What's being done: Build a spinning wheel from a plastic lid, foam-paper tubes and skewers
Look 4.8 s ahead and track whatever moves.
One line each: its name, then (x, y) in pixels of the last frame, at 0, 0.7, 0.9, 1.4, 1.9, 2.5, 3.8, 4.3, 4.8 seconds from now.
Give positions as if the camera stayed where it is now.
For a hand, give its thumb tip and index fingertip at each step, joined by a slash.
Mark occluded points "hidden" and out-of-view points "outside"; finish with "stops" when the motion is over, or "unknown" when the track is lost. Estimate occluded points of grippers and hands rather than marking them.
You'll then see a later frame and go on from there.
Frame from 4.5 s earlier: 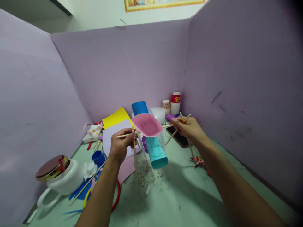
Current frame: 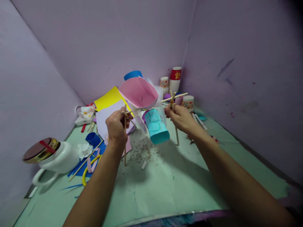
foam-tube wheel on skewer stand: (144, 108) (140, 109) (140, 110) (148, 108) (151, 107) (147, 108) (146, 112) (140, 114) (144, 112)
right hand: (166, 108)/(165, 115) (163, 110)/(164, 112) (164, 108)/(166, 109) (171, 103)/(174, 91) (174, 100)/(173, 98) (174, 102)/(173, 101) (171, 109)/(167, 108) (171, 109)/(168, 109) (171, 115)/(169, 113)

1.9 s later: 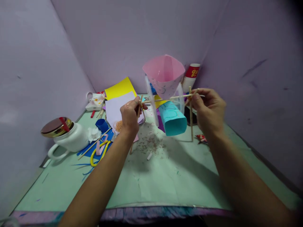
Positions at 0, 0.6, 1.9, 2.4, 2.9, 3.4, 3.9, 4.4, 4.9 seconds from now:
foam-tube wheel on skewer stand: (165, 99) (162, 99) (161, 103) (153, 104) (157, 104) (158, 103) (156, 104) (157, 104) (155, 102)
right hand: (192, 94)/(192, 93) (191, 97)/(190, 96) (188, 103)/(182, 102) (187, 104)/(183, 103) (186, 110)/(183, 108) (184, 115)/(182, 110) (186, 113)/(182, 113) (190, 110)/(184, 118) (189, 110)/(184, 119)

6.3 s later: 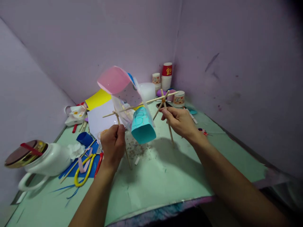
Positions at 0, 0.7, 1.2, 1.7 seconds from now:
foam-tube wheel on skewer stand: (130, 107) (140, 106) (132, 104) (120, 97)
left hand: (121, 129)/(120, 138) (114, 124)/(118, 128) (114, 109)/(119, 113) (106, 97)/(113, 102)
right hand: (162, 111)/(161, 119) (159, 112)/(158, 112) (151, 98)/(149, 104) (130, 89)/(129, 96)

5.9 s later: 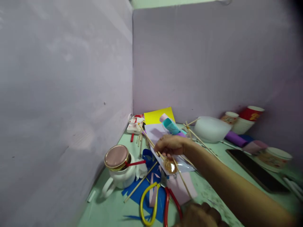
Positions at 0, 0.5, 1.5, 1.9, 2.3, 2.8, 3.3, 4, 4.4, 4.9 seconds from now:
wooden skewer: (151, 143) (234, 167) outside (262, 222) (253, 218) (257, 197) (241, 171) (227, 165) (234, 165) (234, 165)
wooden skewer: (153, 145) (237, 178) outside outside outside (233, 213) (237, 222) outside outside outside
left hand: outside (239, 184)/(228, 176) outside outside/(219, 195) (245, 222)/(235, 222) (229, 215)/(221, 219) (225, 226)/outside outside (264, 221)/outside (276, 211)/(266, 220)
right hand: (155, 151)/(158, 153) (249, 220)/(247, 224) outside (259, 220)/(248, 204) (245, 204)/(245, 205) (257, 200)/(247, 196) (241, 170)/(231, 166) (223, 164)/(216, 162) (295, 185)/(275, 175) outside

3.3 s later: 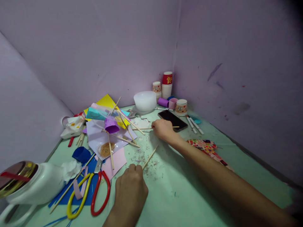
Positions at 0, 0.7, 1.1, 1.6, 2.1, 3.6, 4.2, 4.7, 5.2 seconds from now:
foam-tube wheel on skewer stand: (107, 120) (107, 120) (107, 120) (107, 120) (107, 120) (94, 117) stops
wooden skewer: (156, 129) (149, 129) (148, 125) stops
wooden skewer: (143, 169) (147, 174) (162, 174) (177, 153) stops
left hand: (136, 177)/(141, 178) (145, 174)/(147, 181) (159, 157)/(160, 164) (166, 146)/(165, 155) (86, 134)/(88, 134) (98, 129)/(93, 132) (127, 143)/(129, 147) (119, 142)/(121, 142) (148, 152)/(143, 139)
right hand: (157, 128)/(154, 128) (148, 130)/(146, 130) (174, 124)/(169, 122) (186, 125)/(182, 126) (131, 109)/(131, 112) (115, 122)/(116, 124) (166, 126)/(165, 127) (171, 144)/(168, 146) (167, 149)/(162, 146)

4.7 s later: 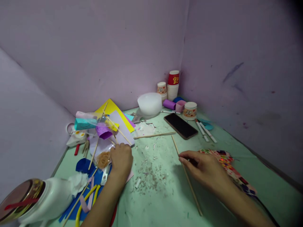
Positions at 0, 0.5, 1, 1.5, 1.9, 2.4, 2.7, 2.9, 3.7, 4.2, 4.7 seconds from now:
wooden skewer: (187, 175) (187, 175) (187, 175) (187, 175) (187, 175) (187, 175) (187, 175) (187, 175) (191, 167) (188, 163) (188, 163)
black smartphone: (180, 125) (180, 125) (180, 125) (180, 125) (180, 125) (179, 124) (175, 118) (173, 115) stops
patterned hot glue gun: (226, 164) (226, 164) (226, 164) (226, 164) (226, 164) (226, 164) (226, 164) (226, 164) (226, 164) (222, 161) (207, 135)
upside-down patterned paper cup: (190, 111) (190, 111) (190, 111) (190, 111) (190, 111) (190, 111) (190, 108) (192, 105) (194, 107) stops
left hand: (125, 152)/(126, 151) (155, 166)/(150, 150) (155, 165)/(148, 150) (152, 167)/(143, 153) (149, 168)/(146, 156) (146, 166)/(145, 156) (147, 166)/(146, 156) (147, 166)/(146, 157) (140, 140)/(144, 140) (162, 164)/(160, 154) (168, 183)/(175, 180)
right hand: (182, 158)/(177, 158) (177, 164)/(171, 158) (164, 174)/(163, 153) (167, 174)/(164, 155) (244, 180)/(231, 172) (189, 137)/(186, 130) (187, 127)/(187, 122) (187, 120)/(186, 118) (181, 147)/(181, 149) (234, 173)/(236, 171) (207, 143)/(209, 142)

